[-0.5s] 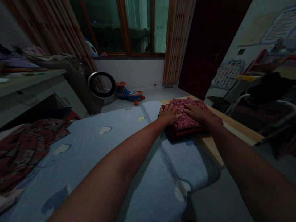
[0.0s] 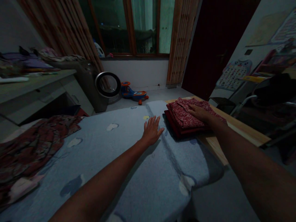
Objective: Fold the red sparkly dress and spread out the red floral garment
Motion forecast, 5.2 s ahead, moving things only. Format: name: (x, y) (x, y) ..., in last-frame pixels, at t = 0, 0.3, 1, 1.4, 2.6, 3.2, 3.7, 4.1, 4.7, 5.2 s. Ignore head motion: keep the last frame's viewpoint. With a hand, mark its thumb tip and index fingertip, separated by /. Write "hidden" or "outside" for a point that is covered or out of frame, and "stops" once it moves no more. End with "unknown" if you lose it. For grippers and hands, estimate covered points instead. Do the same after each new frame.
red sparkly dress: (193, 113) (181, 118) (81, 163) stops
red floral garment: (37, 145) (37, 145) (37, 145) (37, 145) (37, 145) (34, 151) (41, 149) (66, 144) (76, 141) (82, 142)
left hand: (162, 128)/(159, 118) (134, 154)/(133, 141) (110, 171)/(112, 159) (110, 171)/(111, 159) (108, 174)/(110, 160) (18, 185)/(24, 171) (12, 182)/(26, 175) (85, 160)/(96, 150) (65, 171)/(75, 157) (100, 165)/(105, 158)

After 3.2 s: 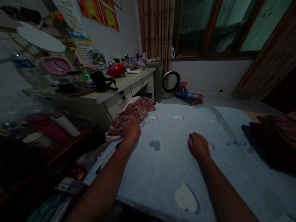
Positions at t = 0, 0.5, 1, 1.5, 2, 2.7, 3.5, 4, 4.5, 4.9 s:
red floral garment: (133, 113) (135, 114) (147, 116) (149, 117) (156, 119) (162, 125) (174, 128) (171, 128) stops
left hand: (139, 127)/(140, 121) (135, 124)/(137, 124) (168, 132)/(174, 129) (152, 133)/(156, 127) (180, 141)/(183, 138) (163, 138)/(162, 132) (182, 151)/(185, 149) (168, 136)/(168, 132) (171, 142)/(173, 135) (168, 137)/(170, 132)
right hand: (190, 139)/(190, 135) (190, 139)/(190, 135) (190, 140)/(190, 135) (190, 139)/(190, 135) (190, 140)/(189, 136) (182, 145)/(180, 138) (205, 134)/(202, 133) (195, 137)/(193, 136) (190, 142)/(188, 135) (197, 139)/(198, 146)

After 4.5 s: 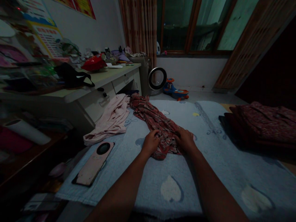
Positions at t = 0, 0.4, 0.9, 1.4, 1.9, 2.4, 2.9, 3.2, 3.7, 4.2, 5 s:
left hand: (157, 138)/(160, 131) (153, 133)/(155, 128) (161, 141)/(163, 141) (168, 148)/(164, 142) (166, 142)/(162, 136) (162, 135)/(161, 136) (162, 134)/(160, 135) (163, 137)/(161, 135) (162, 137)/(160, 134) (161, 136)/(160, 132) (166, 140)/(162, 132)
right hand: (176, 136)/(173, 129) (180, 132)/(182, 139) (181, 132)/(177, 131) (175, 137)/(174, 137) (174, 140)/(171, 141) (178, 132)/(177, 134) (178, 134)/(177, 131) (178, 137)/(176, 131) (178, 139)/(175, 133) (178, 140)/(174, 133) (175, 138)/(174, 134)

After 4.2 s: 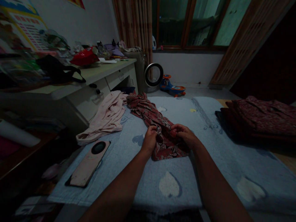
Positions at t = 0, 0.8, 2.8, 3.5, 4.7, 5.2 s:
left hand: (158, 133)/(157, 129) (163, 136)/(160, 129) (157, 133)/(151, 125) (153, 127)/(154, 128) (140, 128)/(133, 119) (147, 125)/(147, 123)
right hand: (176, 136)/(172, 129) (173, 134)/(171, 130) (171, 132)/(171, 127) (172, 130)/(172, 129) (185, 124)/(186, 118) (169, 132)/(166, 129)

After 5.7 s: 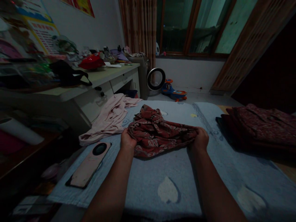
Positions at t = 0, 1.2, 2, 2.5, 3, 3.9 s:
red floral garment: (158, 133) (161, 135) (164, 138) (163, 134) (162, 134) (164, 137)
left hand: (132, 125)/(134, 121) (138, 125)/(136, 120) (149, 130)/(150, 128) (134, 125)/(133, 122) (147, 129)/(136, 120) (155, 137)/(151, 119)
right hand: (196, 130)/(193, 127) (195, 126)/(194, 121) (180, 131)/(178, 128) (192, 126)/(186, 123) (179, 130)/(186, 120) (176, 135)/(173, 127)

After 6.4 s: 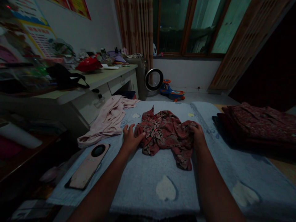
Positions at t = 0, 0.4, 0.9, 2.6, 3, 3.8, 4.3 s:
red floral garment: (166, 133) (165, 133) (164, 135) (162, 143) (164, 141) (165, 142) (167, 138)
left hand: (145, 134)/(136, 126) (145, 142)/(145, 128) (128, 126)/(122, 117) (136, 111)/(137, 113) (140, 114)/(137, 110) (154, 110)/(151, 110) (149, 114)/(149, 108)
right hand: (189, 126)/(190, 122) (178, 137)/(181, 127) (177, 144)/(170, 143) (178, 121)/(181, 117) (184, 122)/(182, 123) (180, 120)/(177, 120) (190, 123)/(190, 117)

